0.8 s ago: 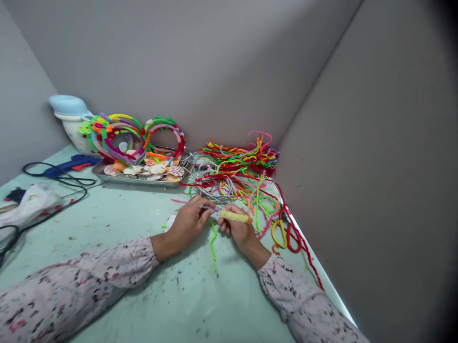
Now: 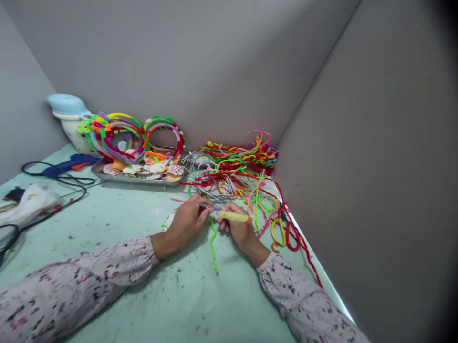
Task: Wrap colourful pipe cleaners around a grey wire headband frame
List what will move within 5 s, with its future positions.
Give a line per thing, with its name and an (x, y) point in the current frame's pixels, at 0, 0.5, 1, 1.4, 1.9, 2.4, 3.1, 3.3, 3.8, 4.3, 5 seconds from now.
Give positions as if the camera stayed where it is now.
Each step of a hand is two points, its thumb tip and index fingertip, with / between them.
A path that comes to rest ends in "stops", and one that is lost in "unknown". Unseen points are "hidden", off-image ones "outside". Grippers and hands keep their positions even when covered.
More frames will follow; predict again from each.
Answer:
wire headband partly wrapped in yellow, orange and pink: (230, 215) (231, 213) (229, 210) (232, 208) stops
left hand: (211, 209)/(213, 208) (210, 208)/(213, 209) (212, 208)/(210, 213) (212, 208)/(210, 213) (212, 207)/(209, 215) (211, 208)/(209, 216) (211, 205)/(204, 216) stops

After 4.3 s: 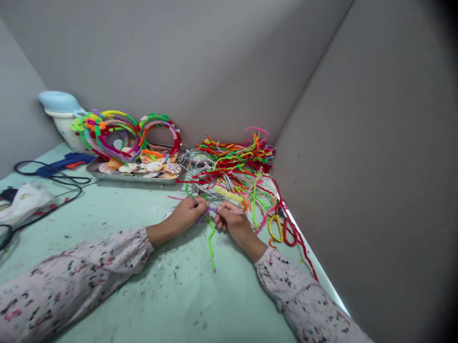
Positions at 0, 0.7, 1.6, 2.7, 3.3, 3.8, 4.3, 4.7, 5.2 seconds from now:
left hand: (211, 203)/(202, 213) (211, 204)/(202, 214) (212, 204)/(204, 215) (212, 207)/(212, 209) (209, 206)/(211, 210) (209, 205)/(210, 211) (209, 204)/(209, 211) (210, 205)/(206, 211) (209, 205)/(205, 211)

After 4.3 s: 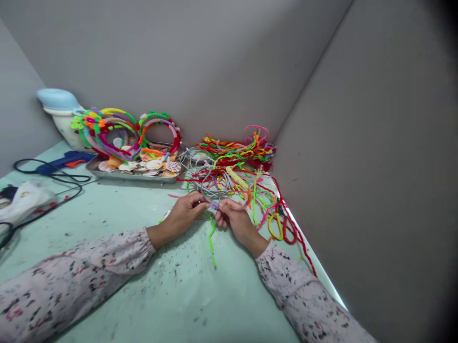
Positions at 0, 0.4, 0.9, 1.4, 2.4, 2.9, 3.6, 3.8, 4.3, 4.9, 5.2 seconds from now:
wire headband partly wrapped in yellow, orange and pink: (232, 198) (231, 199) (229, 197) (225, 196) (221, 197) (214, 206) (213, 209) (210, 211) (207, 218) (222, 202) (229, 199)
right hand: (219, 204)/(219, 212) (218, 205)/(217, 212) (216, 206)/(215, 213) (215, 208)/(214, 215) (215, 207)/(214, 216) (214, 215)/(213, 221) (217, 212)/(213, 216) (216, 212)/(213, 216) (216, 211)/(212, 216) (218, 207)/(215, 214) (219, 204)/(217, 212)

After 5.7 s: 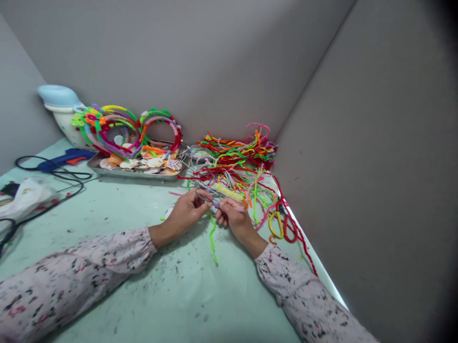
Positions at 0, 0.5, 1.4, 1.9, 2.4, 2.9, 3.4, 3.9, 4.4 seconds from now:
wire headband partly wrapped in yellow, orange and pink: (230, 199) (227, 200) (225, 199) (223, 198) (222, 200) (223, 201) (219, 204) stops

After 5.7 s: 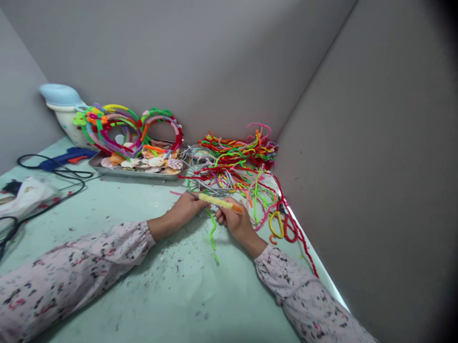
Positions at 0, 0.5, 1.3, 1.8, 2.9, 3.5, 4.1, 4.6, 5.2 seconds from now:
wire headband partly wrapped in yellow, orange and pink: (220, 202) (218, 203) (231, 197) (233, 198) (230, 194) (220, 200) (216, 200) (216, 203) (207, 215)
left hand: (208, 202)/(205, 207) (206, 204)/(208, 208) (211, 202)/(214, 202) (211, 202)/(215, 203) (210, 199)/(209, 204) stops

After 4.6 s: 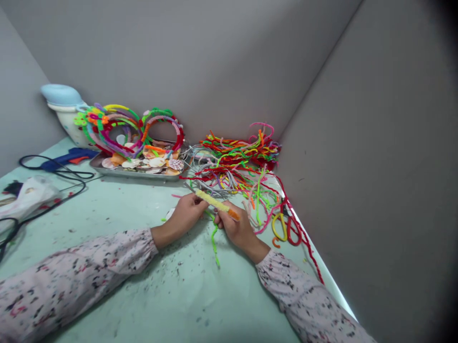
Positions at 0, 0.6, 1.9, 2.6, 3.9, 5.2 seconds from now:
wire headband partly wrapped in yellow, orange and pink: (218, 205) (209, 216) (201, 226) (233, 195) (229, 199) (223, 201)
left hand: (207, 203)/(208, 206) (210, 201)/(208, 206) (206, 200)/(204, 207) (211, 202)/(210, 195) (212, 201)/(211, 202) (210, 201)/(209, 204)

